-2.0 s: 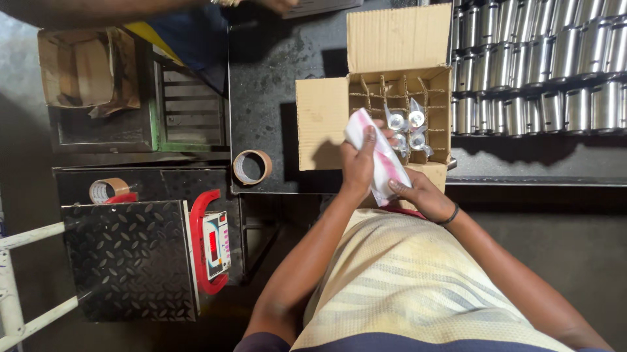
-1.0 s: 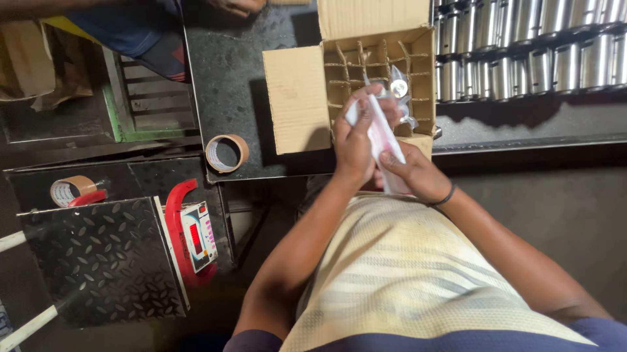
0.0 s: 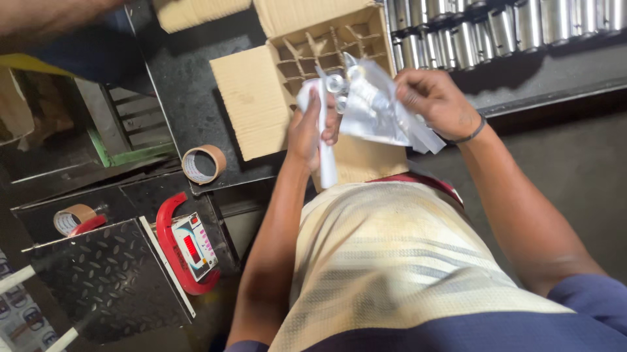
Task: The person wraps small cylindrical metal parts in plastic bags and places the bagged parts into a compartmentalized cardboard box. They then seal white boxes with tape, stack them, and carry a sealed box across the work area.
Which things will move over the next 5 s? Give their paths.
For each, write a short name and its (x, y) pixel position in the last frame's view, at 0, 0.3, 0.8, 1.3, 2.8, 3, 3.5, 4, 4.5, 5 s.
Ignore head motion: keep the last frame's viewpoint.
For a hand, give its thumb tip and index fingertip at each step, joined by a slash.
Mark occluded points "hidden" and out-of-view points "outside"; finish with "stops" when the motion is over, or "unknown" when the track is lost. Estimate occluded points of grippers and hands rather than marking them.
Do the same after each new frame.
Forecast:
bundle of plastic bags: (321, 132) (355, 124) (330, 99) (337, 118) (353, 106) (338, 109) (322, 101) (300, 127) (354, 143) (290, 172)
clear plastic bag: (384, 110) (381, 145) (364, 102) (388, 153) hidden hidden hidden hidden hidden hidden
steel cylinder: hidden hidden (407, 12) (383, 145) hidden hidden hidden hidden (316, 130) (316, 130)
clear plastic bag: hidden hidden hidden hidden (387, 114) (372, 104) (349, 114) (336, 130) (325, 91) (322, 124)
steel cylinder: hidden hidden hidden hidden hidden (480, 33) (359, 121) (372, 118) (379, 99) (337, 122)
left hand: (337, 105)/(342, 104) (376, 111)/(367, 104) (344, 95)/(332, 95) (369, 120)/(369, 104) (365, 117)/(358, 106) (352, 110)/(344, 103) (331, 95)/(319, 94) (313, 112)/(313, 112) (352, 139)/(351, 119) (274, 137)/(283, 141)
right hand: (393, 90)/(393, 97) (380, 132)/(377, 90) (425, 29)/(420, 44) (383, 124)/(365, 121) (397, 115)/(406, 75) (446, 64)/(470, 52) (358, 126)/(358, 109) (365, 126)/(364, 111) (405, 102)/(387, 106) (330, 127)/(319, 114)

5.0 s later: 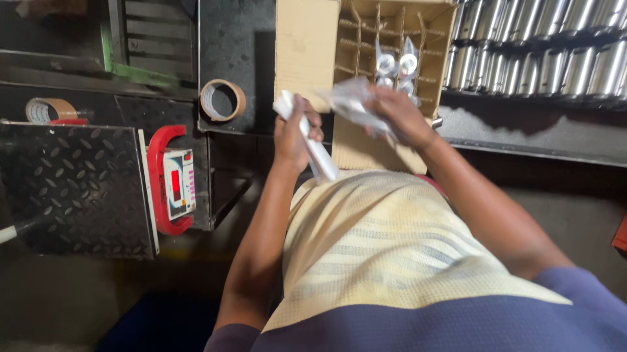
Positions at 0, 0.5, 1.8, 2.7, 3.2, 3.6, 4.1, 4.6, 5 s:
bundle of plastic bags: (308, 139) (322, 138) (391, 72) (339, 128) (367, 101) (378, 71) (405, 90) (342, 122) (349, 123)
clear plastic bag: (355, 103) (361, 108) hidden (379, 111) (379, 111) (379, 111) (379, 111) (379, 111) hidden
clear plastic bag: hidden hidden (419, 87) (401, 106) hidden hidden hidden hidden hidden
clear plastic bag: hidden hidden hidden hidden (409, 113) (399, 89) (403, 63) (412, 116) hidden
steel cylinder: hidden hidden hidden hidden hidden hidden (429, 103) (413, 117) hidden
left hand: (305, 97)/(311, 105) (322, 112)/(335, 108) (405, 79)/(394, 79) (349, 102)/(347, 95) (399, 87)/(396, 83) (393, 82)/(382, 78) (411, 102)/(418, 81) (364, 87)/(358, 100) (361, 100)/(367, 99)
right hand: (363, 107)/(355, 93) (338, 109)/(334, 98) unknown

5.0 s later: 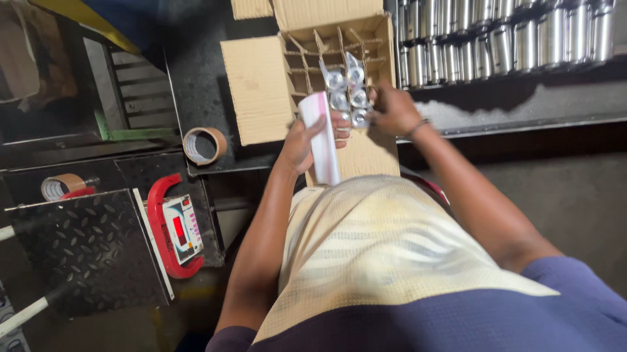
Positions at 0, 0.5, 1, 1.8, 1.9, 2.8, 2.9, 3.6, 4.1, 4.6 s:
bundle of plastic bags: (320, 139) (339, 93) (339, 86) (306, 153) (305, 155) (329, 94) (326, 94) (329, 128) (308, 157) (340, 119)
clear plastic bag: hidden (373, 108) (363, 94) (322, 106) (325, 100) hidden hidden hidden hidden hidden
steel cylinder: hidden hidden outside (326, 105) (332, 100) hidden hidden hidden (333, 103) (333, 103)
clear plastic bag: hidden hidden hidden hidden hidden (358, 98) (360, 99) (361, 126) hidden hidden
steel cylinder: hidden hidden hidden hidden hidden hidden hidden (364, 121) (346, 104) (327, 85)
left hand: (325, 115)/(332, 112) (362, 97)/(355, 89) (353, 88)/(346, 89) (305, 119)/(307, 124) (307, 124)/(310, 124) (350, 96)/(343, 93) (340, 98)/(331, 97) (342, 101)/(342, 105) (306, 130)/(313, 125) (363, 95)/(360, 96)
right hand: (368, 106)/(375, 93) (381, 108)/(389, 92) (460, 22)/(476, 29) (331, 109)/(328, 96) (331, 101)/(328, 92) (401, 82)/(417, 46) (432, 45)/(458, 25) (368, 116)/(360, 104) (326, 80)/(340, 62) (391, 101)/(395, 96)

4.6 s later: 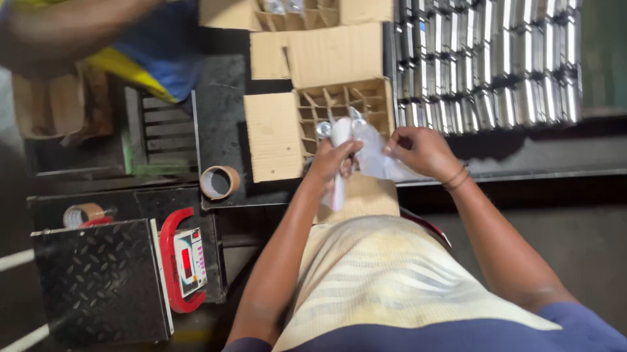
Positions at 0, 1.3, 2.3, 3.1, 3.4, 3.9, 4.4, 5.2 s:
bundle of plastic bags: (339, 161) (312, 179) (326, 162) (334, 139) (338, 163) (315, 190) (340, 169) (354, 139)
clear plastic bag: (377, 156) (332, 129) hidden hidden hidden hidden hidden hidden
steel cylinder: hidden (347, 131) (329, 118) stops
clear plastic bag: hidden hidden (368, 161) (359, 135) (365, 159) hidden hidden hidden
steel cylinder: hidden hidden hidden (398, 131) (370, 150) (348, 116) stops
clear plastic bag: hidden hidden hidden hidden hidden hidden (377, 153) (367, 119)
left hand: (360, 141)/(358, 142) (305, 148)/(310, 155) (346, 145)/(345, 145) (350, 142)/(343, 139) (348, 148)/(351, 139) (320, 164)/(326, 163) (354, 143)/(355, 141) (367, 142)/(362, 136)
right hand: (383, 147)/(388, 142) (347, 138)/(345, 124) (367, 146)/(372, 136) (416, 128)/(402, 136) (372, 157)/(368, 142) (352, 110)/(355, 98) (387, 141)/(389, 140) (435, 134)/(427, 138)

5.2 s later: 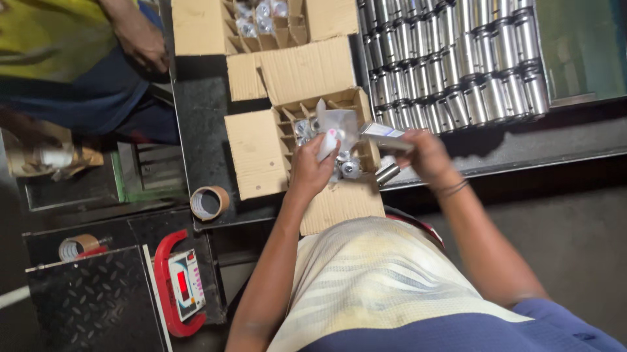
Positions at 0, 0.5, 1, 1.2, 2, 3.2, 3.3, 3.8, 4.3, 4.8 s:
bundle of plastic bags: (327, 146) (312, 181) (308, 194) (304, 177) (322, 151) (290, 196) (300, 181) (324, 148) (320, 146) (283, 193)
clear plastic bag: (338, 125) (343, 160) hidden hidden hidden hidden hidden hidden hidden hidden
steel cylinder: (386, 136) (345, 153) (343, 143) (342, 138) (338, 121) stops
clear plastic bag: hidden hidden hidden hidden (352, 150) (298, 162) hidden hidden hidden hidden
steel cylinder: hidden hidden hidden hidden (455, 67) (296, 163) hidden hidden hidden hidden
clear plastic bag: hidden hidden hidden hidden hidden hidden hidden (350, 149) (341, 139) (290, 144)
steel cylinder: hidden hidden hidden hidden hidden hidden hidden hidden (373, 143) (296, 140)
left hand: (340, 147)/(335, 141) (309, 151)/(313, 155) (305, 176)/(310, 168) (302, 168)/(304, 156) (336, 150)/(328, 154) (292, 174)/(294, 166) (300, 168)/(305, 158) (333, 156)/(329, 156) (332, 150)/(325, 143) (275, 165)/(280, 169)
right hand: (403, 134)/(396, 138) (352, 157)/(351, 146) (336, 116)/(342, 99) (319, 171)/(322, 158) (452, 74)/(473, 67) (301, 165)/(301, 155) (315, 169)/(320, 163) (375, 150)/(379, 117) (385, 141)/(379, 149) (297, 147)/(294, 137)

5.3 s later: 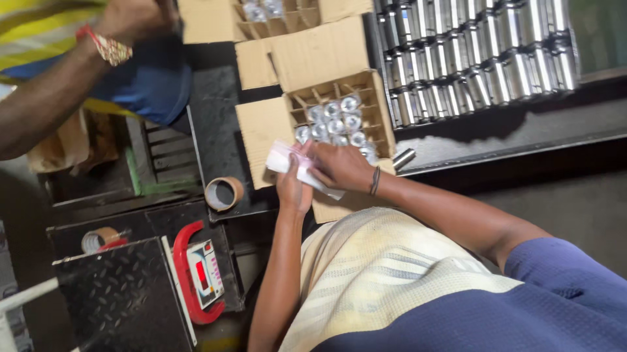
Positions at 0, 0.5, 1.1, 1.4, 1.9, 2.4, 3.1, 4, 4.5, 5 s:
bundle of plastic bags: (299, 168) (333, 131) (322, 146) (337, 154) (370, 133) (328, 132) (295, 185) (325, 168) (320, 136) (324, 135)
clear plastic bag: hidden (366, 138) (408, 92) (402, 88) (376, 122) (349, 112) (290, 115) hidden hidden hidden
steel cylinder: hidden hidden hidden hidden hidden (439, 55) (303, 109) (302, 117) stops
clear plastic bag: hidden hidden hidden hidden hidden hidden hidden (318, 136) (341, 136) (339, 118)
left hand: (300, 158)/(304, 147) (335, 139)/(331, 133) (344, 139)/(332, 144) (358, 148)/(349, 153) (385, 140)/(382, 134) (338, 130)/(330, 131) (285, 159)/(291, 165) (309, 147)/(311, 137) (332, 139)/(324, 138) (334, 132)/(332, 131)
right hand: (310, 158)/(314, 147) (371, 127)/(367, 108) (411, 110)/(422, 84) (407, 96)/(408, 94) (374, 149)/(378, 118) (423, 68)/(436, 88) (300, 115)/(299, 111) (331, 135)/(333, 135) (380, 126)/(388, 91) (390, 121)/(388, 126)

